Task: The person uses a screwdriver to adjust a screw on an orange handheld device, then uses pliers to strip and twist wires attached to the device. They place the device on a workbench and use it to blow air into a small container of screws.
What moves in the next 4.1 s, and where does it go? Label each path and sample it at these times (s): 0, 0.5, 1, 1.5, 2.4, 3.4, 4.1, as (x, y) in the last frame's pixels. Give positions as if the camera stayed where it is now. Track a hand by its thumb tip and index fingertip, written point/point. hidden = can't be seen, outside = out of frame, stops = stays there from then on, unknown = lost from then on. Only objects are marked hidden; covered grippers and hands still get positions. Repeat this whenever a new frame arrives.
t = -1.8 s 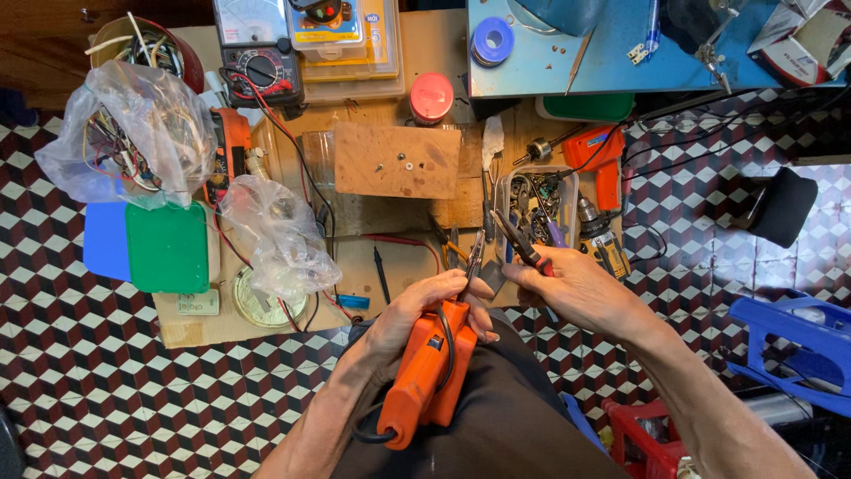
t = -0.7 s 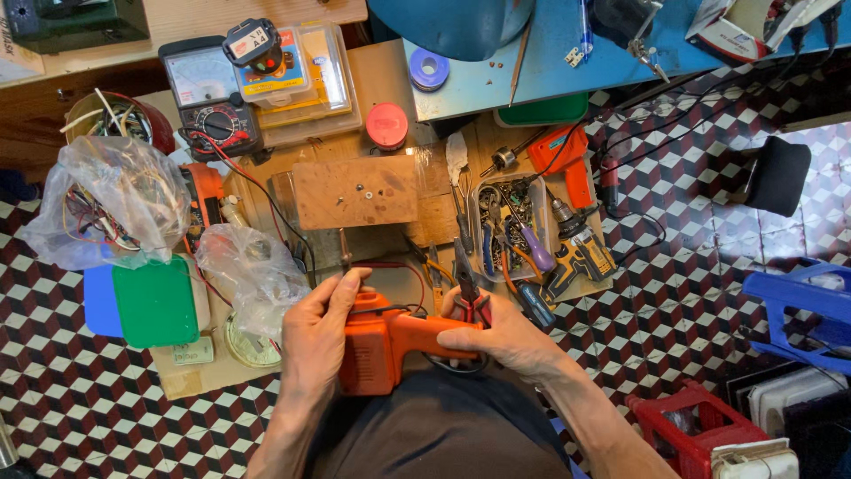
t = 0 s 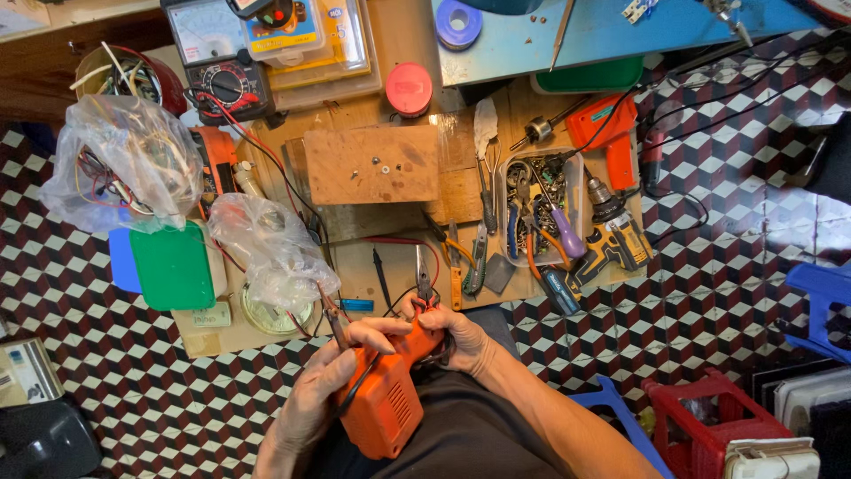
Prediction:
orange soldering gun: (382, 389) (369, 396) (399, 405) (419, 397) (432, 394) (427, 406) (450, 401)
red-and-black handled pliers: (424, 290) (415, 286) (470, 207) stops
knife with orange-brown handle: (455, 269) (455, 269) (456, 258) (499, 306) (465, 378) (514, 371) (541, 330)
left hand: (348, 349)/(389, 354) (337, 310)/(361, 345) (399, 320)/(419, 358) (417, 317)/(448, 318) (435, 319)/(459, 318) (444, 329)/(477, 303) (483, 320)/(484, 297)
right hand: (424, 318)/(412, 312) (410, 292)/(407, 316) (456, 265)/(470, 250) (514, 319)/(517, 300) (485, 354)/(474, 327) (519, 344)/(508, 344) (507, 288)/(535, 324)

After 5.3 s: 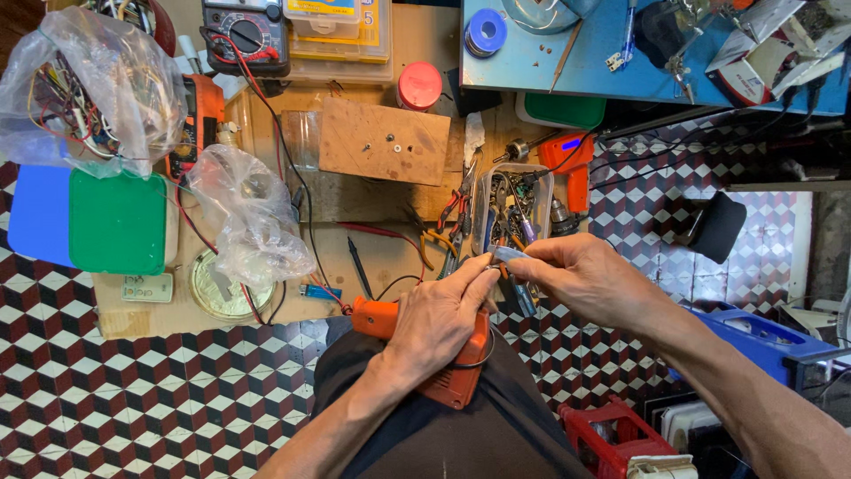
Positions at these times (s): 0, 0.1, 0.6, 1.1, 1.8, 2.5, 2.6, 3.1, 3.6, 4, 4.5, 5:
orange soldering gun: (452, 350) (453, 349) (451, 350) (453, 353) (453, 323) (511, 244) (511, 240) (504, 232) (504, 232) (499, 239) (491, 250) (498, 259)
knife with orange-brown handle: (558, 271) (560, 271) (588, 282) (596, 285) (516, 319) (558, 263) (556, 256) (547, 247) (548, 250) (544, 260) (532, 277) (539, 275)
left hand: (488, 277)/(495, 258) (486, 271)/(498, 261) (492, 265)/(504, 289) (495, 267)/(501, 288) (449, 247)/(453, 229) (472, 126)/(492, 143) (482, 121)/(494, 142) (490, 114)/(496, 140) (495, 114)/(498, 142) (496, 126)/(498, 152) (502, 177)/(499, 157) (516, 191)/(519, 179)
right hand: (520, 263)/(520, 287) (521, 262)/(526, 291) (517, 266)/(516, 282) (516, 268)/(537, 276) (474, 307)/(467, 284) (504, 270)/(525, 221) (501, 263)/(523, 212) (495, 249)/(512, 216) (493, 249)/(515, 208) (488, 257)/(509, 226) (485, 259)/(492, 241) (494, 278)/(496, 236)

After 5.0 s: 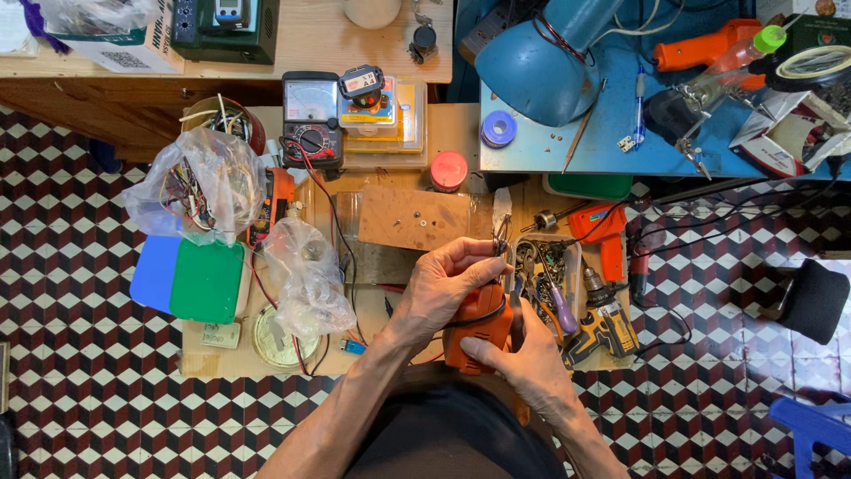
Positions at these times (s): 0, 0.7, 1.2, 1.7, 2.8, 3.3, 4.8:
orange soldering gun: (479, 326) (433, 345) (432, 350) (417, 336) (433, 367) (441, 375) (438, 385)
knife with orange-brown handle: (519, 343) (497, 383) (486, 337) (484, 326) (497, 325) (486, 351) (528, 344)
left hand: (492, 266)/(501, 254) (438, 267)/(460, 267) (434, 272)/(456, 285) (422, 261)/(437, 277) (425, 290)/(449, 307) (458, 344)/(454, 334) (471, 355)/(458, 345)
right hand: (470, 344)/(484, 304) (492, 359)/(475, 366) (475, 304)/(468, 306) (464, 304)/(467, 287) (496, 316)/(478, 316) (480, 347)/(475, 309) (501, 338)/(493, 339)

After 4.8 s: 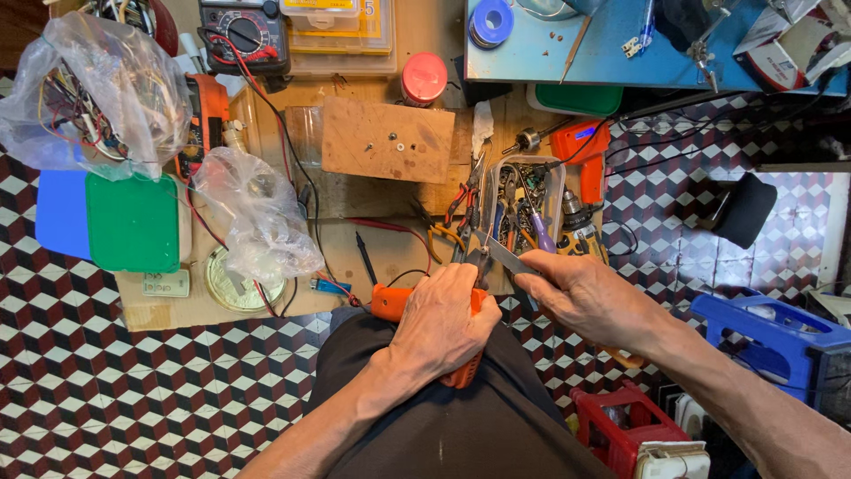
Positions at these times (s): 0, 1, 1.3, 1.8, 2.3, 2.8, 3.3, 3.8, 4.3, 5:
orange soldering gun: (452, 333) (449, 334) (449, 339) (441, 348) (440, 354) (448, 344) (451, 338) (451, 337) (459, 340) (459, 345)
knife with orange-brown handle: (548, 286) (526, 257) (518, 253) (528, 266) (531, 269) (537, 298) (519, 314) (518, 313) (533, 314) (548, 295)
left hand: (487, 300)/(471, 290) (497, 310)/(458, 294) (485, 294)/(459, 252) (446, 241)/(459, 257) (449, 244)/(455, 279) (455, 284)/(445, 277) (443, 282)/(439, 278) (443, 280)/(442, 275) (462, 287)/(465, 287) (473, 290)/(471, 290)
right hand: (521, 282)/(507, 281) (502, 247)/(513, 276) (494, 245)/(495, 267) (493, 256)/(508, 290) (488, 256)/(516, 300) (493, 277)/(490, 293) (481, 302)/(460, 281) (486, 303)/(458, 279) (489, 301)/(471, 285) (495, 281)/(492, 291)

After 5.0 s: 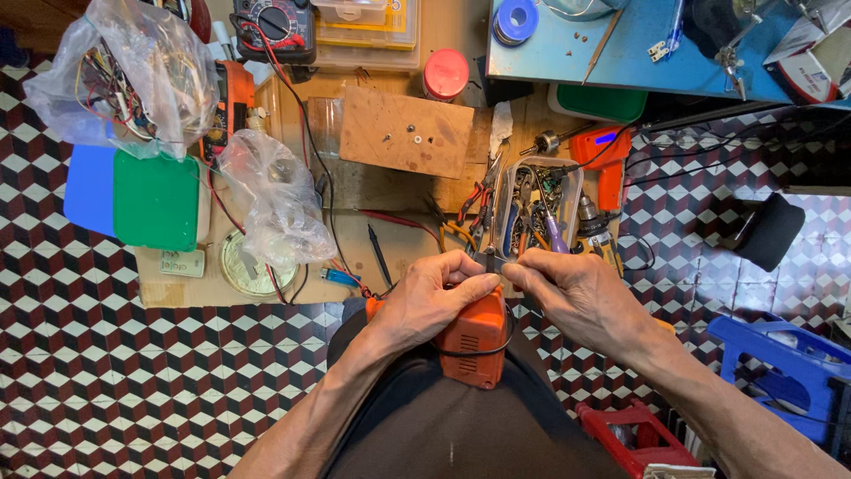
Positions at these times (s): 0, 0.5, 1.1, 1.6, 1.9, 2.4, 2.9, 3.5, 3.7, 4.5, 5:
knife with orange-brown handle: (565, 290) (556, 281) (558, 288) (552, 293) (552, 293) (553, 293) (555, 287) (572, 273) (567, 274) (560, 279) (580, 274)
left hand: (490, 280)/(486, 282) (477, 251)/(485, 260) (478, 257)/(470, 282) (479, 259)/(471, 290) (478, 259)/(472, 290) (476, 260)/(470, 291) (476, 251)/(471, 283) (477, 255)/(479, 264) (476, 268)/(478, 258) (479, 270)/(481, 261) (493, 274)/(477, 250)
right hand: (512, 273)/(508, 284) (517, 263)/(528, 301) (525, 270)/(510, 288) (518, 266)/(547, 318) (518, 266)/(546, 317) (516, 265)/(541, 318) (512, 278)/(531, 314) (522, 280)/(534, 282) (524, 280)/(537, 282) (524, 279)/(539, 286) (556, 273)/(570, 293)

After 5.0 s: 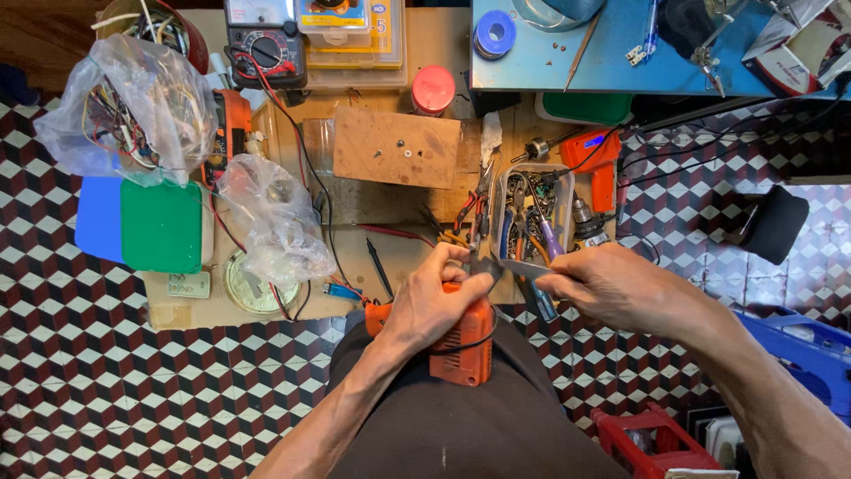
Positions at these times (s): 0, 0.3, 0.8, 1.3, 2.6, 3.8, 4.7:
orange soldering gun: (460, 335) (464, 332) (469, 314) (584, 326) (404, 356) (400, 362) (407, 348)
red-and-black handled pliers: (473, 209) (473, 209) (473, 209) (473, 209) (473, 209) (475, 216) (509, 220)
knife with orange-brown handle: (565, 279) (564, 220) (529, 215) stops
left hand: (480, 284)/(464, 261) (469, 267)/(468, 266) (468, 240)/(467, 241) (596, 239)/(604, 217) (431, 257)/(444, 265) (430, 271)/(441, 275) (459, 265)/(474, 260)
right hand: (542, 280)/(559, 299) (561, 220)/(565, 217) (470, 346)/(466, 289) (513, 295)/(540, 268) (514, 263)/(538, 243) (484, 191)/(497, 199) (512, 242)/(493, 234)

